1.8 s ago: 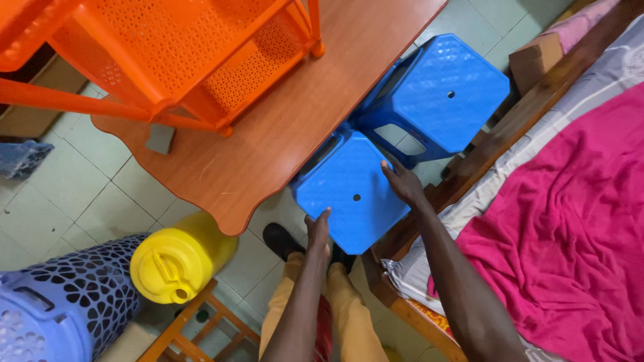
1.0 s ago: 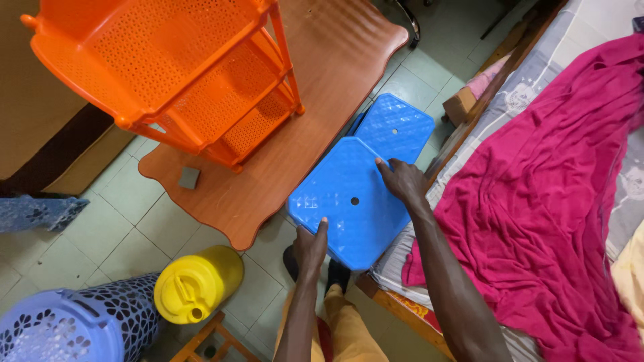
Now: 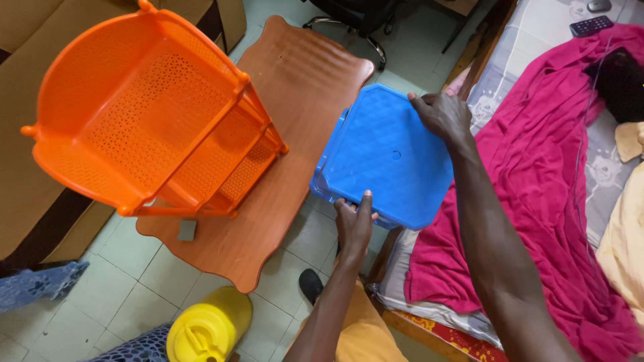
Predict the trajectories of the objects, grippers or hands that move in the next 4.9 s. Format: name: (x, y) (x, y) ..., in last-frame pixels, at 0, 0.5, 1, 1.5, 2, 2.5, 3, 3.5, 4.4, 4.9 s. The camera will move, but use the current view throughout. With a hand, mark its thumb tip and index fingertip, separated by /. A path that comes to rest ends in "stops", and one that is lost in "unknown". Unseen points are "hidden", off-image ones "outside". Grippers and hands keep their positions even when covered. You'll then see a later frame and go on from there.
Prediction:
blue plastic stool: (390, 158) (416, 116) (407, 106) (388, 106) (373, 128) (379, 134) (396, 126) (407, 134) (309, 223) (207, 303)
blue plastic stool: (370, 164) (370, 164) (370, 164) (370, 164) (370, 164) (344, 101) (354, 92) (360, 105) (348, 351) outside
left hand: (368, 192)/(345, 196) (404, 139)/(381, 153) (396, 125)/(373, 140) (379, 125)/(361, 135) (346, 152)/(346, 160) (344, 162)/(352, 159) (346, 148)/(355, 152) (350, 156)/(360, 158) (236, 281)/(258, 248) outside/(170, 351)
right hand: (411, 95)/(420, 107) (426, 66)/(431, 78) (417, 63)/(419, 75) (400, 74)/(402, 81) (380, 89)/(384, 100) (380, 87)/(384, 100) (405, 77)/(402, 98) (424, 80)/(418, 103) (334, 155)/(338, 160) (215, 239)/(236, 249)

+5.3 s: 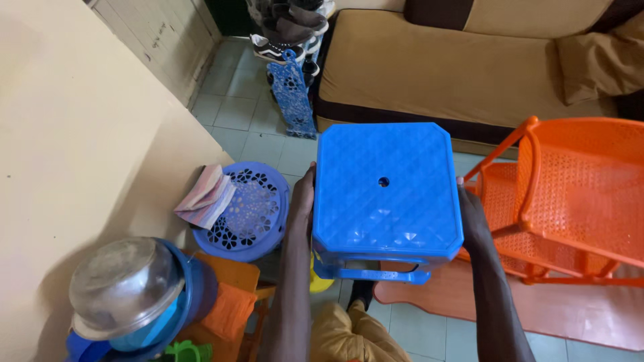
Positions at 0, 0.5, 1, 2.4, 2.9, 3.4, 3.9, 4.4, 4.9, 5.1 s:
blue plastic stool: (384, 188) (296, 65) outside (218, 30) (241, 52) (232, 47) (207, 46) stops
blue plastic stool: (372, 275) (297, 122) (233, 17) (175, 1) (201, 32) (195, 19) hidden hidden hidden hidden
left hand: (312, 162)/(332, 174) (229, 64)/(250, 75) (167, 0)/outside (194, 51)/(202, 48) (213, 68)/(218, 69) (211, 55)/(210, 66) outside outside outside outside
right hand: (461, 179)/(444, 202) (350, 29)/(342, 55) outside outside/(217, 8) (246, 24)/(247, 36) (235, 18)/(242, 26) outside outside outside outside

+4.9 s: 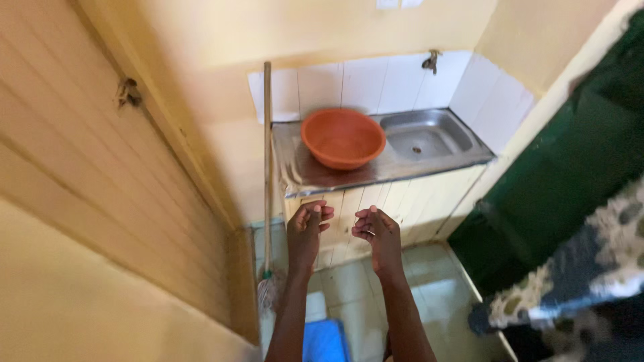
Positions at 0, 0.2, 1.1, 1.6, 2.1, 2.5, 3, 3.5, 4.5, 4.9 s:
left hand: (317, 207)/(324, 204) (342, 184)/(347, 183) (340, 122)/(343, 124) (341, 91)/(342, 92) (317, 86)/(318, 89) (313, 83)/(314, 85) (302, 106)/(302, 109) (317, 182)/(315, 186) outside outside
right hand: (373, 207)/(359, 216) (389, 183)/(379, 184) (378, 110)/(376, 100) (362, 89)/(365, 63) (341, 83)/(340, 57) (330, 82)/(331, 57) (319, 82)/(314, 87) (328, 163)/(328, 169) outside outside

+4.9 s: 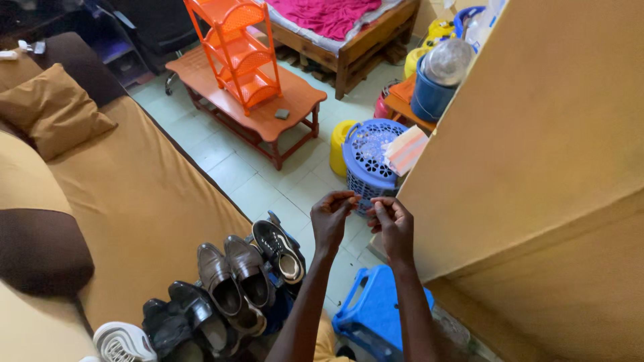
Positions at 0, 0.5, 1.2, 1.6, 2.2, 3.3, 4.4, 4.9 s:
orange plastic tiered rack: (238, 50) (238, 50) (238, 50) (238, 50) (238, 50) (240, 25) (238, 30) (237, 23)
left hand: (352, 198)/(352, 194) (306, 121)/(312, 113) (283, 69)/(286, 64) (268, 50)/(275, 55) (244, 15)/(255, 20) (224, 35)/(217, 34) (225, 34)/(222, 34) (225, 32)/(222, 33)
right hand: (379, 204)/(373, 202) (338, 106)/(329, 112) (303, 66)/(299, 67) (290, 53)/(288, 54) (270, 12)/(267, 14) (205, 11)/(210, 5) (214, 34)/(213, 22) (214, 24)/(213, 13)

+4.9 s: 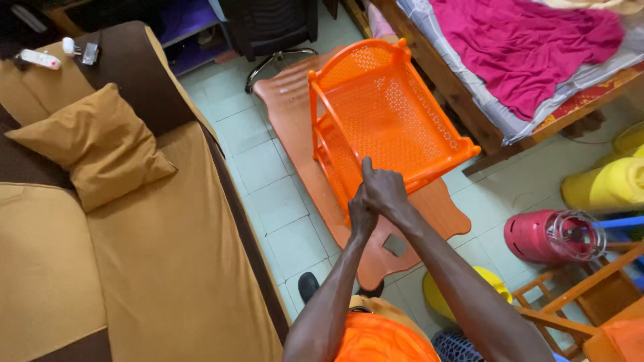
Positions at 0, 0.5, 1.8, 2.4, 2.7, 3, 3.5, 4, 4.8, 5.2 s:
orange plastic tiered rack: (384, 126) (382, 129) (389, 163) (389, 163) (394, 161) (383, 154) (381, 152) (382, 143) (382, 130) (374, 128)
left hand: (375, 198)/(368, 193) (372, 216)/(369, 190) (338, 56)/(341, 56) (370, 44)/(380, 39) (385, 82)/(397, 74) (386, 76)/(388, 77) (372, 87)/(379, 86) (378, 80)/(383, 79) (369, 85)/(379, 82) (393, 32)/(403, 31)
right hand: (362, 193)/(365, 168) (360, 176)/(371, 154) (386, 92)/(393, 95) (410, 60)/(416, 63) (395, 55)/(404, 62) (380, 47)/(393, 57) (367, 49)/(376, 50) (367, 46)/(375, 50) (365, 23)/(374, 37) (419, 41)/(423, 48)

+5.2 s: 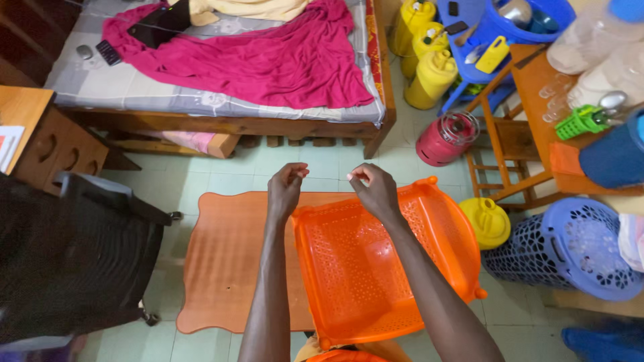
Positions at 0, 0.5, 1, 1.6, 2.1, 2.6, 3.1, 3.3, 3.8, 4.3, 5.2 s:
orange plastic tiered rack: (382, 261) (382, 261) (378, 261) (378, 263) (377, 266) (382, 269) (391, 261) (392, 265) (392, 271) stops
orange plastic tube: hidden hidden hidden hidden hidden hidden (417, 188) (415, 180) (415, 159) (465, 179) (485, 213)
left hand: (298, 175)/(304, 167) (402, 180)/(410, 175) (406, 192)/(419, 194) (412, 197)/(417, 201) (413, 204)/(416, 206) (407, 198)/(412, 200) (414, 197)/(418, 195) (414, 190)/(418, 187) (424, 162)/(420, 147) (462, 178)/(454, 159) (468, 235)/(452, 229)
right hand: (350, 176)/(355, 175) (436, 172)/(446, 175) (427, 178)/(442, 182) (427, 181)/(439, 187) (430, 184)/(445, 193) (429, 186)/(445, 192) (433, 190)/(433, 197) (435, 191)/(431, 199) (454, 181)/(454, 179) (483, 199)/(491, 189) (491, 233)/(487, 229)

